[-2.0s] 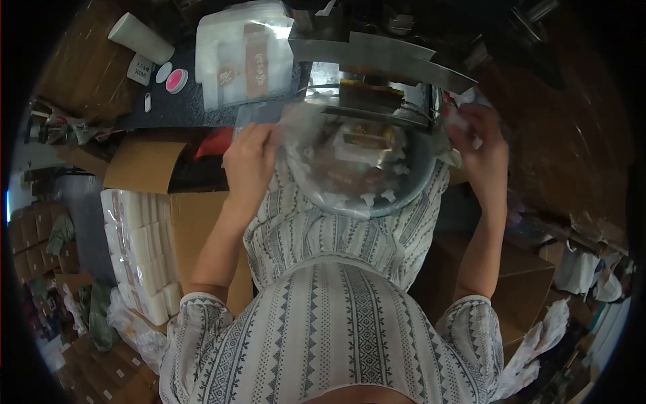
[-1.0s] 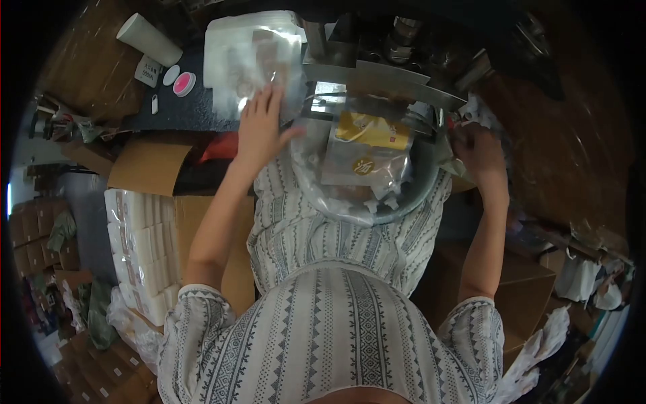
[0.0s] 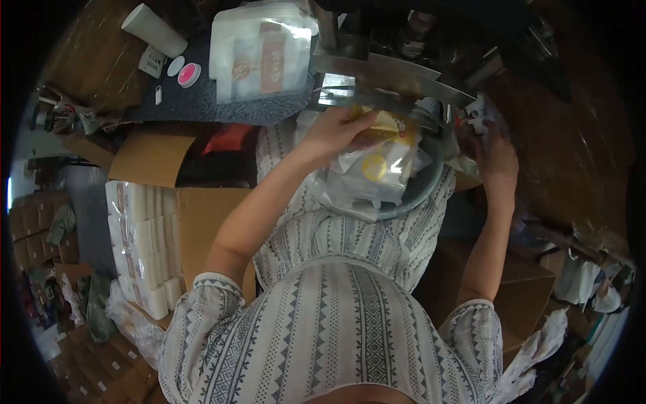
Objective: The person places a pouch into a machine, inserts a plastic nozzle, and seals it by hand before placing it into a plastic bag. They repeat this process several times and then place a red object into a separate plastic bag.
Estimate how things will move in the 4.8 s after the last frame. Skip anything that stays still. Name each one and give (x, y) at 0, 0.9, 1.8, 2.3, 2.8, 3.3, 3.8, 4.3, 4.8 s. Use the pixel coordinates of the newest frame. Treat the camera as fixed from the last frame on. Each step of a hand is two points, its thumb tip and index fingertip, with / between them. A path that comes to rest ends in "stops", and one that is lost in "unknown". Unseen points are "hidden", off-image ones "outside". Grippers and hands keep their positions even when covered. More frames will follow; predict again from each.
clear pouch with yellow label: (259, 63) (289, 118) (371, 146) (371, 146) hidden hidden hidden hidden hidden
clear pouch with yellow label: hidden (261, 58) (258, 58) (302, 127) (377, 150) (368, 165) (368, 165) (368, 165) hidden
clear pouch with yellow label: hidden hidden hidden (260, 57) (260, 57) (261, 92) (282, 121) (316, 129) (368, 166)
white plastic nozzle: (366, 138) (381, 131) hidden hidden hidden hidden hidden hidden hidden
white plastic nozzle: hidden hidden hidden (372, 127) (382, 132) (391, 138) (400, 143) (400, 143) hidden
white plastic nozzle: hidden hidden hidden hidden hidden hidden hidden (433, 131) (396, 141)
left hand: (373, 112)/(375, 122) (285, 132)/(288, 124) (311, 75)/(293, 60) (292, 141)/(292, 135) (378, 112)/(379, 120) (297, 124)/(285, 97) (281, 134)/(280, 130) (311, 147)/(310, 140) (345, 169)/(341, 163)
right hand: (480, 138)/(488, 127) (433, 136)/(432, 114) (470, 121)/(471, 112) (376, 136)/(377, 116) (436, 145)/(444, 119) (466, 141)/(463, 131) (470, 133)/(471, 124) (436, 133)/(435, 116) (389, 158)/(390, 135)

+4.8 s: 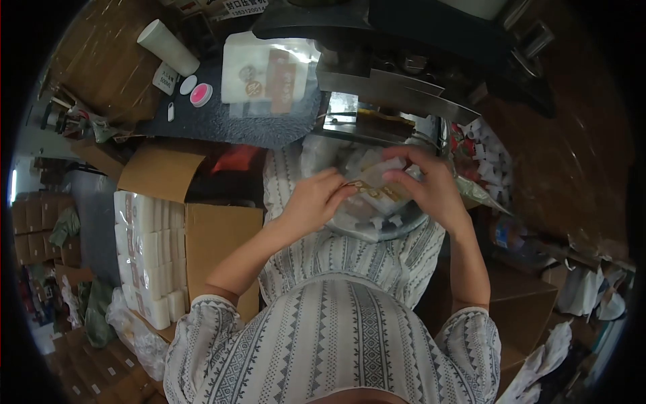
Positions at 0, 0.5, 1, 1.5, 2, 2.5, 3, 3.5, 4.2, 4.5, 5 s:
clear pouch with yellow label: (368, 189) (378, 172) (378, 172) (378, 172) hidden hidden hidden hidden hidden hidden hidden
clear pouch with yellow label: (270, 84) (270, 84) (276, 135) (308, 159) (367, 192) (371, 172) (378, 187) (370, 210) (361, 191) hidden hidden
white plastic nozzle: hidden hidden hidden hidden (391, 153) (385, 164) (381, 172) (378, 178) hidden hidden hidden
clear plastic bag of pouches: (371, 207) (371, 207) (371, 207) (371, 207) (371, 207) (371, 207) (371, 207) (371, 207) (372, 246) (372, 279) (360, 308)
left hand: (347, 191)/(344, 185) (343, 125)/(335, 120) (281, 153)/(280, 147) (297, 169)/(300, 161) (353, 187)/(352, 181) (373, 144)/(376, 149) (366, 163)/(368, 159) (354, 195)/(345, 180) (332, 191)/(326, 188) (323, 189)/(328, 192) (222, 195)/(231, 197)
right hand: (387, 181)/(388, 160) (480, 157)/(485, 149) (471, 165)/(472, 157) (461, 149)/(464, 143) (385, 172)/(387, 151) (400, 207)/(400, 196) (352, 288)/(351, 270) (360, 238)/(371, 209) (358, 220)/(368, 183) (356, 214)/(372, 185) (401, 205)/(427, 181)

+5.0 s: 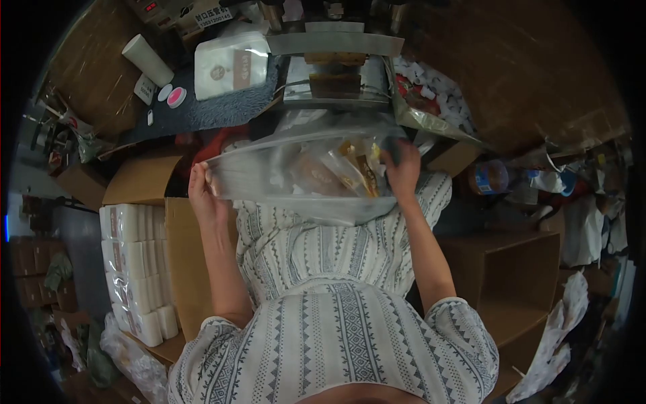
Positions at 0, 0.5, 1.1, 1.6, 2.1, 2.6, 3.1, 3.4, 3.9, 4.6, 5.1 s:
clear plastic bag of pouches: (318, 174) (326, 168) (372, 155) (378, 147) (374, 148) (373, 151) (362, 154) (362, 156) (350, 157) (357, 152) (366, 152)
left hand: (196, 165)/(204, 166) (195, 184)/(200, 184) (338, 178)/(328, 161) (359, 170)/(345, 137) (351, 157)/(339, 131) (333, 139)/(340, 143) (328, 159)/(342, 152) (329, 158)/(346, 144) (314, 168)/(317, 162) (348, 156)/(348, 152) (347, 157)/(350, 154)
right hand: (371, 165)/(391, 139) (413, 153)/(412, 144) (379, 173)/(376, 167) (354, 174)/(352, 167) (352, 151)/(354, 148) (341, 168)/(343, 163) (338, 152)/(334, 153) (340, 148)/(333, 150) (373, 154)/(371, 156) (346, 146)/(345, 151) (359, 136)/(354, 140)

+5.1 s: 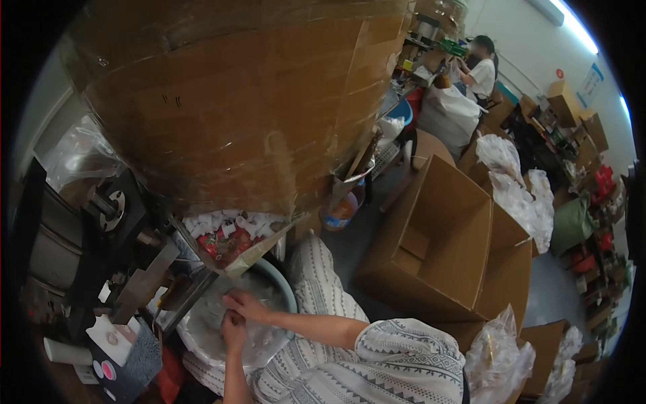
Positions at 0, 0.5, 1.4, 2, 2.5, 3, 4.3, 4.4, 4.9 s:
clear plastic bag of pouches: (237, 318) (239, 323) (238, 323) (255, 388) (516, 290) (520, 369) (529, 382) (529, 382) hidden
empty clear plastic bag: hidden hidden (190, 325) (214, 338) (224, 340) (222, 329) (222, 328) (222, 328) (235, 335)
left hand: (237, 315)/(236, 311) (222, 312)/(219, 312) (199, 333)/(200, 326) (221, 347)/(216, 342) (217, 344)/(214, 339) (213, 341)/(213, 335) (213, 348)/(216, 339) (217, 349)/(222, 342) (214, 349)/(217, 350)
right hand: (226, 299)/(227, 301) (224, 307)/(226, 311) (247, 339)/(248, 335) (333, 306)/(313, 308) (578, 273)/(594, 266) (539, 348)/(540, 354) (541, 332)/(547, 331) (535, 298)/(541, 292) (259, 270)/(260, 252)

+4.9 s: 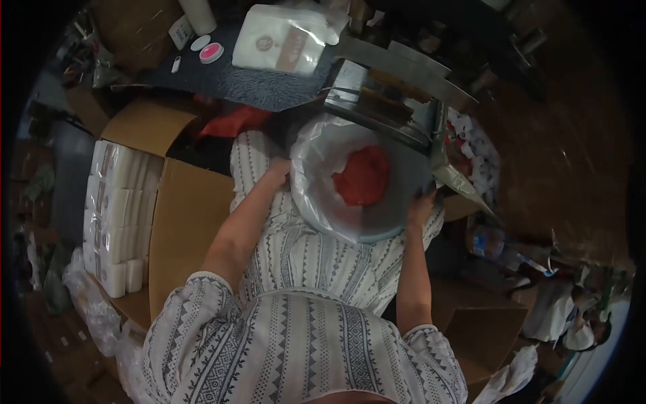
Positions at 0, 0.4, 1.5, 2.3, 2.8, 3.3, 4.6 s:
empty clear plastic bag: (323, 177) (313, 172) (308, 158) (311, 156) (312, 160) (321, 181) (320, 188)
left hand: (299, 160)/(296, 163) (277, 135)/(269, 131) (285, 163)/(293, 163) (289, 169)/(300, 176) (290, 169)/(297, 176) (251, 161)/(256, 162) (293, 224)/(304, 213)
right hand: (414, 185)/(431, 181) (419, 171)/(428, 173) (293, 182)/(297, 171) (301, 181)/(305, 176) (305, 190)/(311, 187) (395, 189)/(391, 190) (359, 250)/(364, 236)

